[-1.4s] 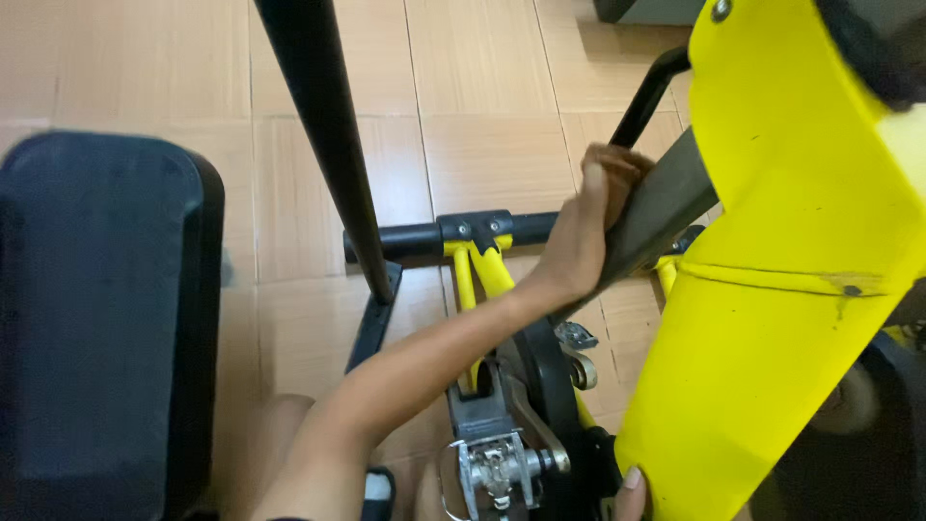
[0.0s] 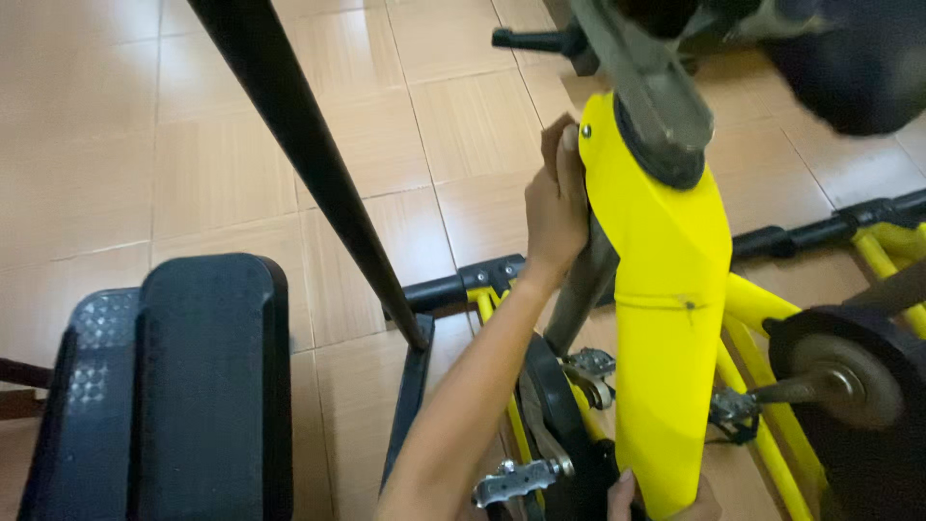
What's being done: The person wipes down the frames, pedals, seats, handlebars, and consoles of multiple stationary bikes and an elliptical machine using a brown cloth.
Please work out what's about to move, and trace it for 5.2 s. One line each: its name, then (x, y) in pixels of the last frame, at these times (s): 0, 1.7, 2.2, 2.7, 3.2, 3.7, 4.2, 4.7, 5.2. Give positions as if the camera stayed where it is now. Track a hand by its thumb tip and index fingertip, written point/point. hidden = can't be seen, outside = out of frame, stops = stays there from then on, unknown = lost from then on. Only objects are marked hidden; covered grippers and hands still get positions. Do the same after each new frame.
brown cloth: (558, 142) outside outside hidden hidden hidden hidden hidden hidden

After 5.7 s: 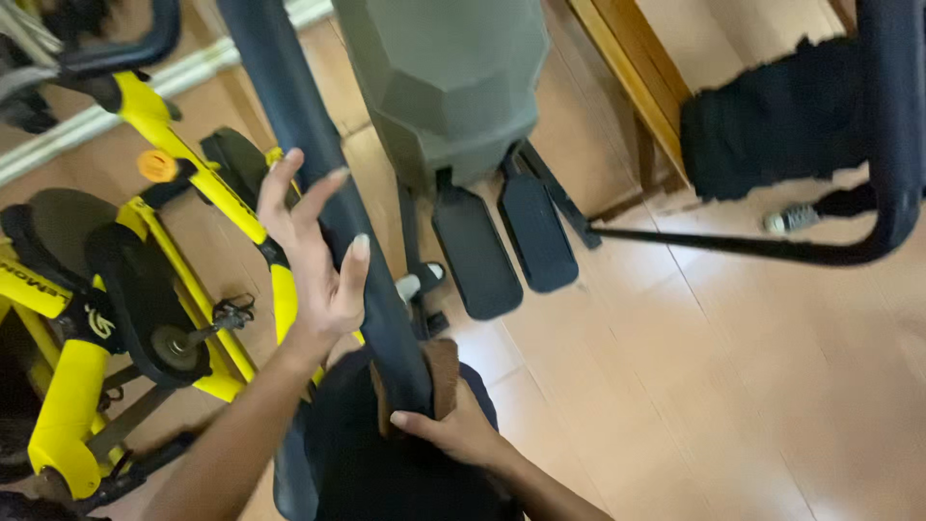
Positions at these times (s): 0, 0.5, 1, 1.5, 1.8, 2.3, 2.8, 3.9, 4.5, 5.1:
brown cloth: (431, 376) (410, 315) (404, 308) (387, 343) (367, 297) (356, 285) (270, 148) (301, 185) outside outside
left hand: (365, 244)/(347, 178) (321, 228)/(251, 171) (314, 393)/(272, 348) (396, 404)/(422, 405) (383, 405)/(419, 419) (359, 384)/(422, 375) (416, 332)/(366, 318) (420, 319)/(376, 313) (405, 232)/(332, 229) outside
right hand: (395, 410)/(402, 363) (366, 346)/(377, 295) (359, 353)/(373, 300) (376, 389)/(363, 369) (374, 393)/(365, 354) (389, 396)/(367, 362) (256, 209)/(264, 194) (329, 268)/(301, 249) (208, 32)/(228, 33) outside

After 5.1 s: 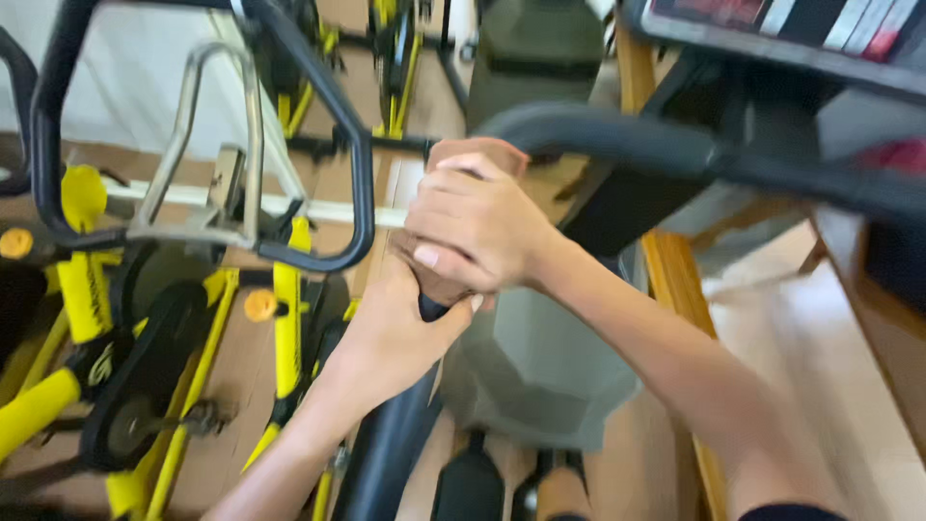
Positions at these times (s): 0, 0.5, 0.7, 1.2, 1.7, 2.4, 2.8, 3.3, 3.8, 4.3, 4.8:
brown cloth: (460, 210) (654, 143) (643, 136) (641, 140) (699, 143) (618, 149) (616, 144) (537, 136) (416, 297) (407, 321) (399, 384)
left hand: (473, 300)/(435, 256) (498, 202)/(468, 141) (495, 196)/(467, 137) (500, 187)/(478, 134) (506, 187)/(479, 136) (508, 200)/(476, 175) (497, 231)/(469, 208) (444, 381)/(434, 343) (414, 455)/(412, 415) outside/(392, 487) outside
right hand: (420, 223)/(424, 212) (608, 94)/(621, 116) (595, 105)/(613, 112) (621, 109)/(630, 119) (658, 151)/(680, 101) (582, 88)/(590, 139) (576, 101)/(582, 119) (504, 101)/(512, 121) (381, 311)/(408, 303) (354, 357)/(389, 344) (350, 390)/(364, 369)

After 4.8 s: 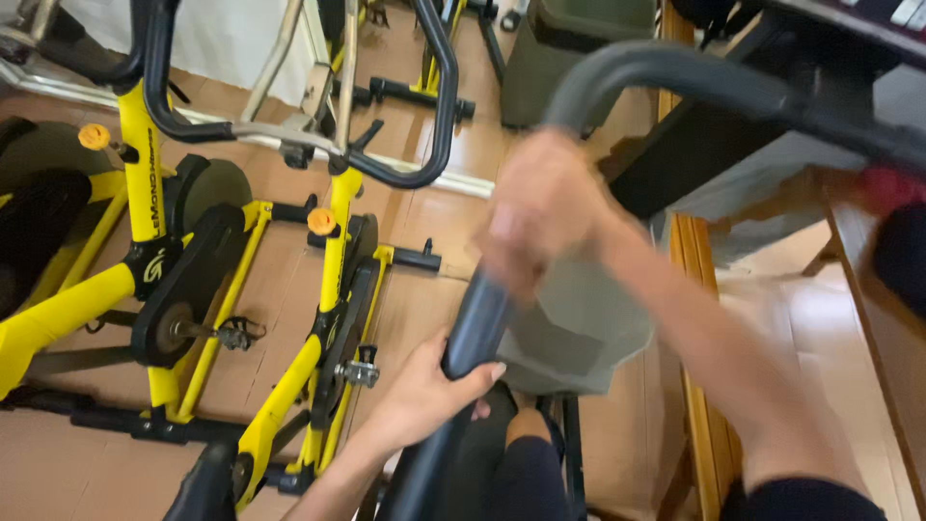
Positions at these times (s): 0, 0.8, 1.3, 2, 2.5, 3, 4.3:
brown cloth: (528, 224) (553, 127) (498, 271) (482, 334) (428, 431) (426, 464) outside
left hand: (499, 365)/(480, 357) (500, 364)/(485, 352) (496, 373)/(479, 361) (463, 465)/(449, 446) (436, 514)/(429, 484) outside/(413, 518) outside
right hand: (498, 218)/(492, 217) (545, 103)/(539, 123) (480, 282)/(467, 268) (447, 358)/(447, 333) (405, 458)/(411, 424) (392, 506)/(400, 458) outside

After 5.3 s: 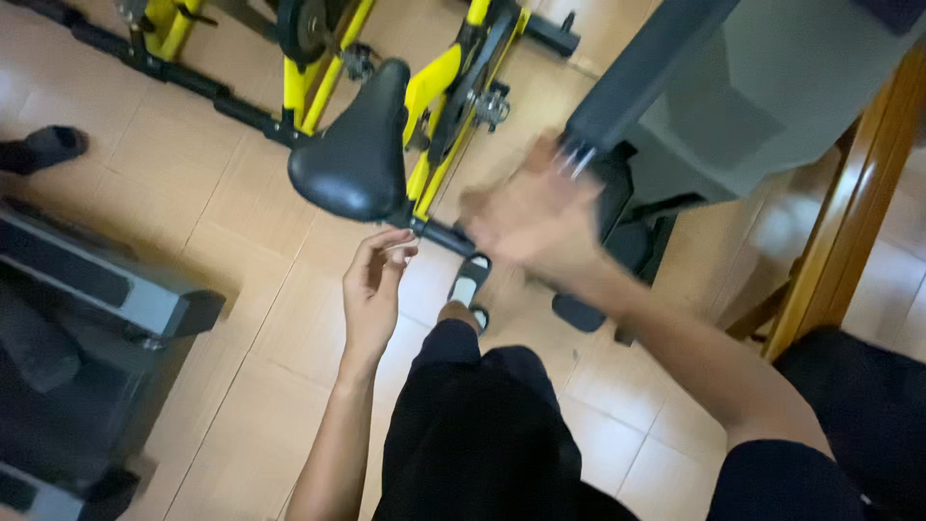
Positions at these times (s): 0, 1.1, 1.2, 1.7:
brown cloth: (514, 210) (618, 101) (654, 54) outside
left hand: (399, 252)/(405, 229) (540, 194)/(542, 172) (576, 168)/(568, 121) outside
right hand: (569, 178)/(565, 208) (599, 98)/(590, 61) (675, 24)/outside outside

